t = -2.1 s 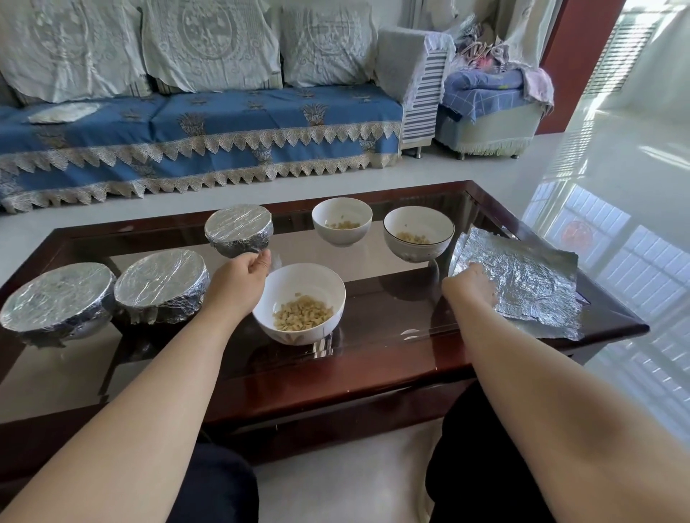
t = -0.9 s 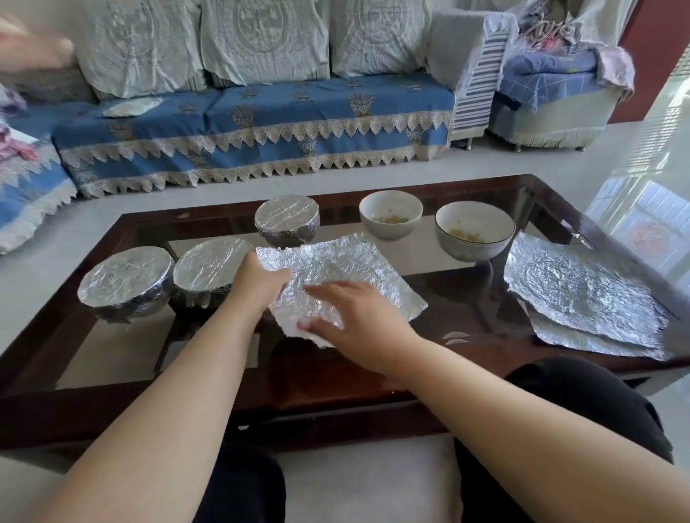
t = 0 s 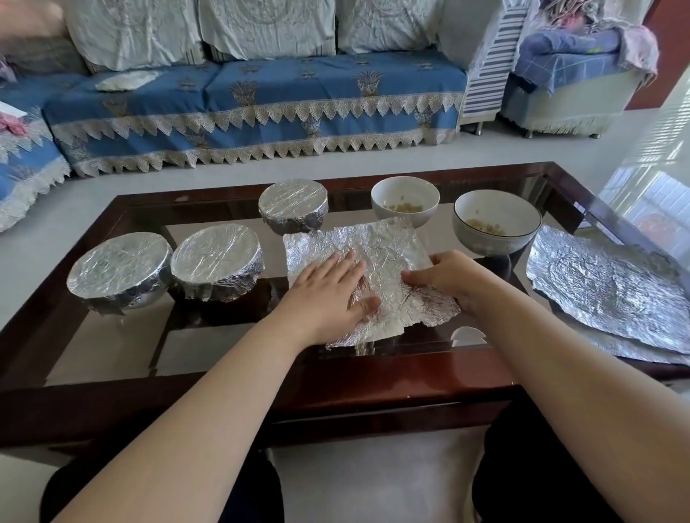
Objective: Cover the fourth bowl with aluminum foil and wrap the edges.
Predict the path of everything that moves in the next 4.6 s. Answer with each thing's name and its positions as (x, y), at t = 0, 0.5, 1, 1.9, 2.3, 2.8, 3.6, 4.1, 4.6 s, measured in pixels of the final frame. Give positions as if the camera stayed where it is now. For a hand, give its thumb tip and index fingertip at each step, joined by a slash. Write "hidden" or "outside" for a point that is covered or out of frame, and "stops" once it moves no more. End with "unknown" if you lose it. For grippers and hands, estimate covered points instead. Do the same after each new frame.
aluminum foil sheet: (369, 278) (364, 287) (362, 288) (356, 306) (358, 306) (361, 308) (361, 310) (360, 311) (354, 304)
left hand: (377, 297)/(363, 253) (378, 303)/(367, 261) (350, 288)/(356, 253) (360, 292)/(356, 253) (364, 298)/(358, 252) (369, 299)/(363, 257) (376, 335)/(353, 263) (363, 354)/(355, 262) (361, 347)/(306, 260)
right hand: (392, 280)/(407, 276) (373, 262)/(377, 219) (358, 304)/(365, 252) (350, 323)/(363, 260) (352, 305)/(361, 248) (353, 309)/(364, 247) (353, 355)/(370, 254) (362, 355)/(367, 256) (367, 346)/(379, 270)

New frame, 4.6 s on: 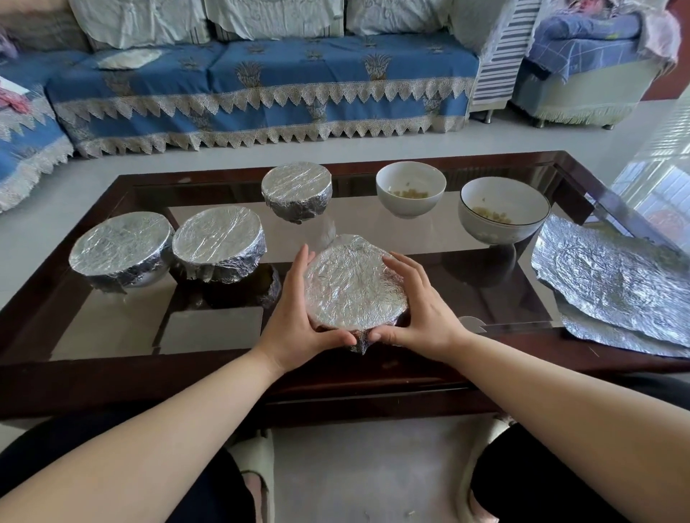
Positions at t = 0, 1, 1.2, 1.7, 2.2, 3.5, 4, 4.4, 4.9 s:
left hand: (361, 331)/(307, 242) (355, 334)/(328, 244) (353, 334)/(328, 247) (330, 297)/(320, 227) (388, 316)/(378, 247) (393, 305)/(378, 249) stops
right hand: (367, 330)/(382, 256) (352, 251)/(345, 232) (359, 238)/(349, 237) (391, 233)/(402, 231) (388, 274)/(388, 280) (382, 264)/(377, 270) (386, 258)/(378, 271) (384, 263)/(385, 264) (396, 256)/(381, 255)

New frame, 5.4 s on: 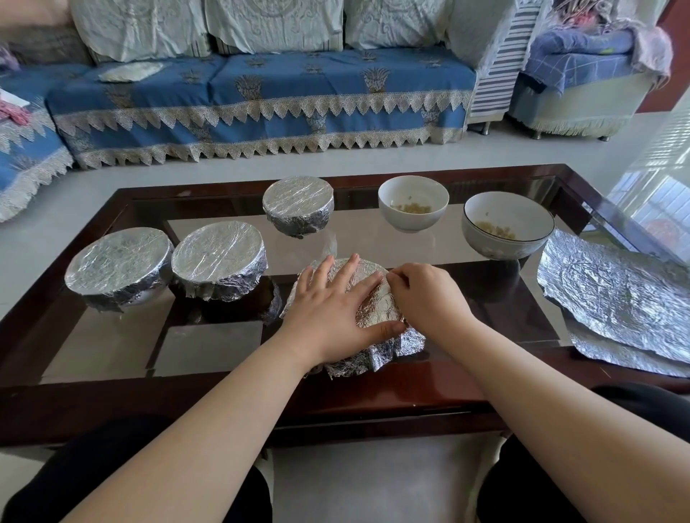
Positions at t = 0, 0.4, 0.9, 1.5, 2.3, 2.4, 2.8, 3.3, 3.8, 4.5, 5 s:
aluminum foil sheet: (349, 308) (349, 309) (356, 317) (355, 319) (353, 318) (353, 318) (353, 317) (353, 318) (351, 319) (344, 325) (343, 326)
large white bowl with food: (348, 313) (348, 313) (355, 319) (354, 321) (353, 320) (353, 320) (353, 319) (353, 320) (351, 322) (344, 326) (343, 327)
left hand: (402, 324)/(382, 267) (403, 322)/(379, 265) (396, 344)/(354, 270) (397, 343)/(353, 270) (396, 342)/(354, 269) (395, 342)/(354, 270) (394, 342)/(353, 269) (395, 340)/(354, 269) (398, 332)/(355, 272) (399, 345)/(365, 272) (388, 353)/(365, 275)
right hand: (390, 269)/(391, 282) (390, 274)/(410, 300) (380, 269)/(385, 279) (396, 287)/(382, 295) (387, 284)/(394, 299) (383, 287)/(386, 299) (384, 283)/(387, 286) (386, 274)/(400, 308) (374, 294)/(377, 298) (390, 282)/(373, 293) (387, 296)/(371, 298)

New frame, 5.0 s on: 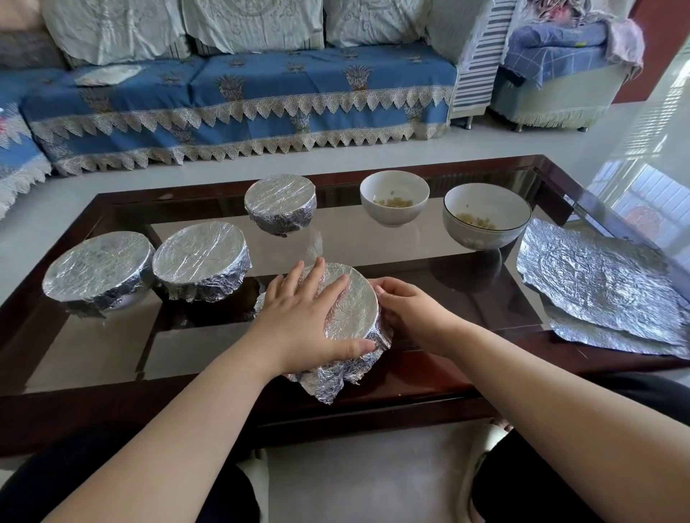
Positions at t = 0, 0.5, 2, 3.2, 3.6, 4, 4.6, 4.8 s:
aluminum foil sheet: (326, 320) (313, 320) (312, 318) (309, 315) stops
large white bowl with food: (326, 321) (313, 321) stops
left hand: (370, 344)/(347, 269) (347, 349)/(336, 268) (353, 341)/(334, 268) (354, 335)/(328, 264) (354, 330)/(325, 263) (353, 330)/(324, 263) (357, 310)/(308, 262) (342, 327)/(293, 257)
right hand: (370, 289)/(354, 292) (360, 307)/(339, 286) (344, 288)/(346, 291) (354, 272)/(369, 300) (346, 275)/(351, 300) (337, 273)/(340, 298) (336, 267)/(342, 286) (339, 266)/(346, 287)

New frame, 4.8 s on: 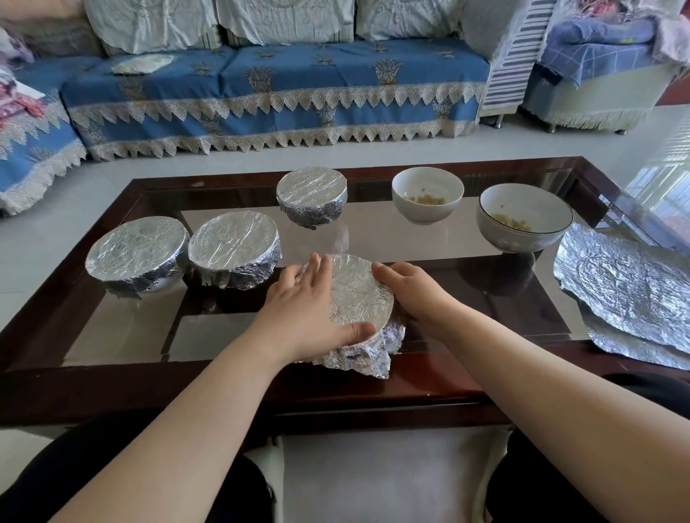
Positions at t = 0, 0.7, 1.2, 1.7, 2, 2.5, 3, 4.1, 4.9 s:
left hand: (376, 323)/(326, 250) (373, 342)/(323, 255) (380, 338)/(327, 255) (379, 336)/(329, 254) (380, 335)/(330, 253) (381, 336)/(331, 254) (389, 322)/(326, 250) (390, 321)/(328, 252) (394, 311)/(343, 255)
right hand: (371, 261)/(376, 283) (380, 283)/(367, 289) (385, 281)/(369, 284) (389, 277)/(377, 291) (387, 277)/(385, 295) (380, 293)/(385, 283) (394, 273)/(382, 287) (387, 283)/(378, 295) (389, 271)/(387, 289)

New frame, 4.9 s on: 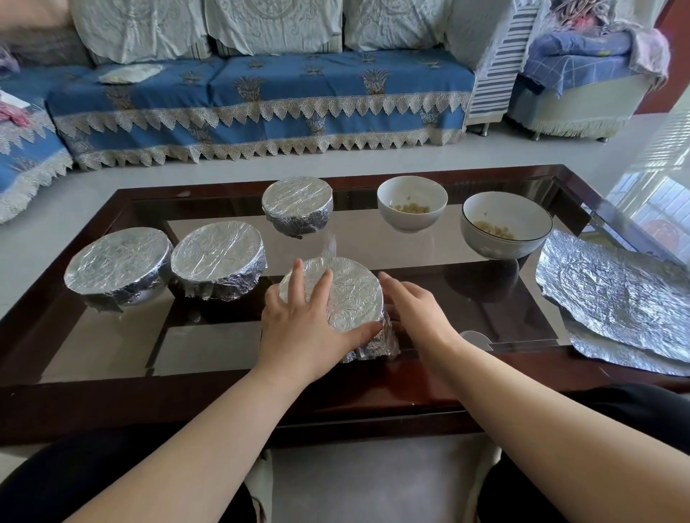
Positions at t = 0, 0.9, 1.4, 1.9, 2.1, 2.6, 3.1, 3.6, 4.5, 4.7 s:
left hand: (377, 321)/(327, 265) (371, 342)/(331, 266) (370, 343)/(329, 265) (368, 343)/(327, 267) (369, 342)/(328, 266) (369, 342)/(328, 267) (370, 338)/(328, 265) (382, 331)/(329, 263) (387, 333)/(354, 264) (387, 333)/(354, 265)
right hand: (373, 280)/(371, 298) (376, 279)/(371, 292) (381, 286)/(362, 285) (383, 285)/(368, 296) (380, 285)/(370, 298) (374, 292)/(378, 283) (389, 278)/(378, 298) (381, 264)/(372, 273) (395, 282)/(384, 280) (396, 283)/(382, 281)

